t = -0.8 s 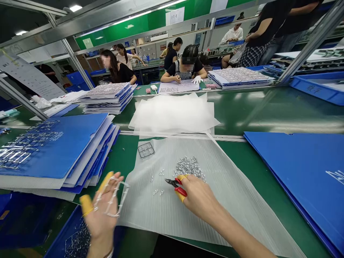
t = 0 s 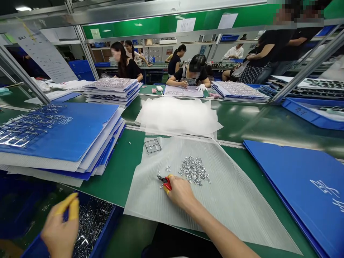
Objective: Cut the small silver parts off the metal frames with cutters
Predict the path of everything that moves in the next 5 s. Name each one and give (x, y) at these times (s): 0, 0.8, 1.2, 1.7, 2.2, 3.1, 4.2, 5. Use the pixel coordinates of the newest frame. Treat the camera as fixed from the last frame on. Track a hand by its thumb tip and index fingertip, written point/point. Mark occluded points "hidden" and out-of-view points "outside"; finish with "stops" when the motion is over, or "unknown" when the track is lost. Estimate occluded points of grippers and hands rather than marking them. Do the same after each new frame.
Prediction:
red-handled cutters: (166, 183) (195, 181) (202, 179) (206, 176) (205, 176) (196, 183) (195, 186) (197, 183)
small silver part: hidden (161, 181) (185, 176) (190, 176) (189, 176) (184, 179) stops
right hand: (167, 186)/(169, 183) (188, 182)/(187, 179) (194, 179)/(194, 177) (197, 175)/(198, 174) (196, 175)/(197, 174) (197, 186)/(196, 182) (202, 188)/(196, 185) (200, 187)/(202, 188)

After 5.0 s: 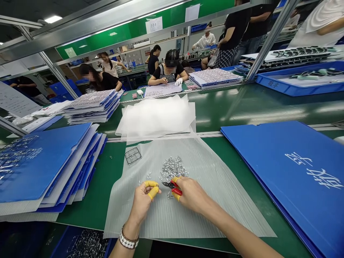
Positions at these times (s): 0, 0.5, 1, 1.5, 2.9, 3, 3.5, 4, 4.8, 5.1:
red-handled cutters: (173, 187) (171, 189) (172, 190) (176, 186) (145, 176) (145, 177) (153, 170) (164, 173) (166, 180) (164, 181)
small silver part: hidden hidden hidden hidden hidden hidden (148, 175) (155, 175) (157, 180) (154, 182)
left hand: (159, 186)/(158, 186) (158, 188)/(159, 186) (158, 188)/(159, 186) (159, 187)/(158, 186) (137, 186)/(139, 184) (138, 187)/(139, 184) (131, 184)/(133, 182) (140, 180)/(140, 176) (155, 181)/(154, 179) (154, 181)/(153, 181)
right hand: (176, 191)/(177, 192) (174, 192)/(172, 188) (177, 193)/(173, 188) (180, 189)/(179, 188) (152, 176)/(148, 175) (153, 176)/(148, 175) (152, 174)/(150, 171) (155, 176)/(157, 170) (156, 181)/(159, 173) (159, 183)/(158, 176)

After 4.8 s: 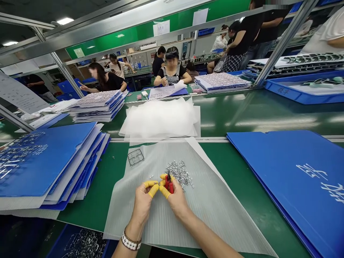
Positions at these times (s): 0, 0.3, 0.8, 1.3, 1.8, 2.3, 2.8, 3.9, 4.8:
red-handled cutters: (169, 184) (167, 186) (172, 193) (171, 194) (173, 194) (179, 190) (175, 191) (180, 190) (186, 187)
small silver part: (159, 184) (157, 186) (159, 191) (159, 191) (160, 192) (166, 184) (165, 188) (165, 191) hidden
left hand: (158, 184)/(157, 183) (157, 185)/(156, 184) (156, 191)/(157, 190) (156, 192)/(159, 191) (158, 192)/(159, 191) (165, 186)/(165, 183) (165, 190)/(168, 187) (164, 191)/(166, 191) (150, 176)/(150, 174)
right hand: (159, 184)/(161, 177) (161, 187)/(161, 180) (174, 195)/(172, 191) (176, 196)/(171, 189) (179, 195)/(175, 192) (184, 192)/(180, 189) (180, 193)/(176, 188) (183, 192)/(182, 192) (186, 189)/(183, 185)

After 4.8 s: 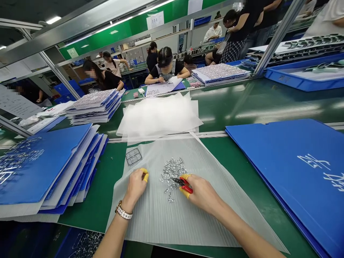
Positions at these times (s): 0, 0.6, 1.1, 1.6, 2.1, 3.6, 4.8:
red-handled cutters: (183, 185) (170, 183) (169, 183) (172, 178) (183, 175) (168, 192) (151, 198)
silver metal frame: hidden hidden hidden hidden hidden (152, 185) (142, 196)
small silver part: (147, 173) (156, 183) (159, 186) (161, 187) hidden hidden hidden
left hand: (148, 175)/(148, 174) (153, 182)/(151, 182) (160, 186)/(160, 186) (161, 186)/(161, 186) (165, 185)/(169, 181) (142, 196)/(136, 179) (126, 183)/(143, 175)
right hand: (183, 187)/(180, 183) (163, 185)/(163, 176) (163, 184)/(162, 176) (165, 181)/(165, 177) (175, 178)/(175, 174) (163, 191)/(161, 190) (151, 199)/(155, 194)

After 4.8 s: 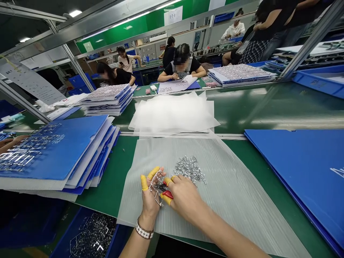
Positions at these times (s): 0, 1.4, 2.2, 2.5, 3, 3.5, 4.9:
red-handled cutters: (166, 191) (171, 182) (173, 186) (171, 185) (168, 190) (165, 190) (158, 213)
silver metal frame: (157, 188) (159, 188) (157, 185) (157, 185) (155, 181) (155, 180) (156, 186)
left hand: (142, 174)/(158, 168) (144, 173)/(160, 168) (139, 170)/(155, 164) (140, 171)/(156, 165) (136, 169)/(151, 162) (138, 169)/(151, 162) (140, 169)/(153, 165)
right hand: (166, 193)/(169, 188) (170, 184)/(174, 179) (174, 187)/(178, 182) (172, 187)/(177, 183) (169, 191)/(173, 184) (167, 193)/(171, 186) (164, 201)/(157, 203)

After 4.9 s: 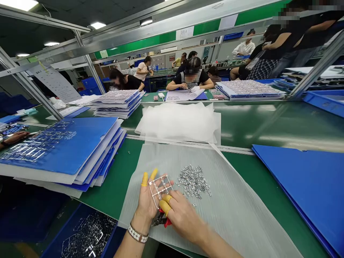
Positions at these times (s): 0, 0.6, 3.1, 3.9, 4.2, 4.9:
red-handled cutters: (162, 219) (167, 196) (150, 182) (155, 181) (153, 180) (159, 196)
silver metal frame: (161, 191) (165, 201) (140, 193) (144, 191) (142, 191) (151, 193)
right hand: (168, 207)/(161, 209) (170, 198)/(165, 190) (144, 185)/(145, 178) (148, 187)/(148, 179) (148, 186)/(148, 180) (160, 200)/(161, 192)

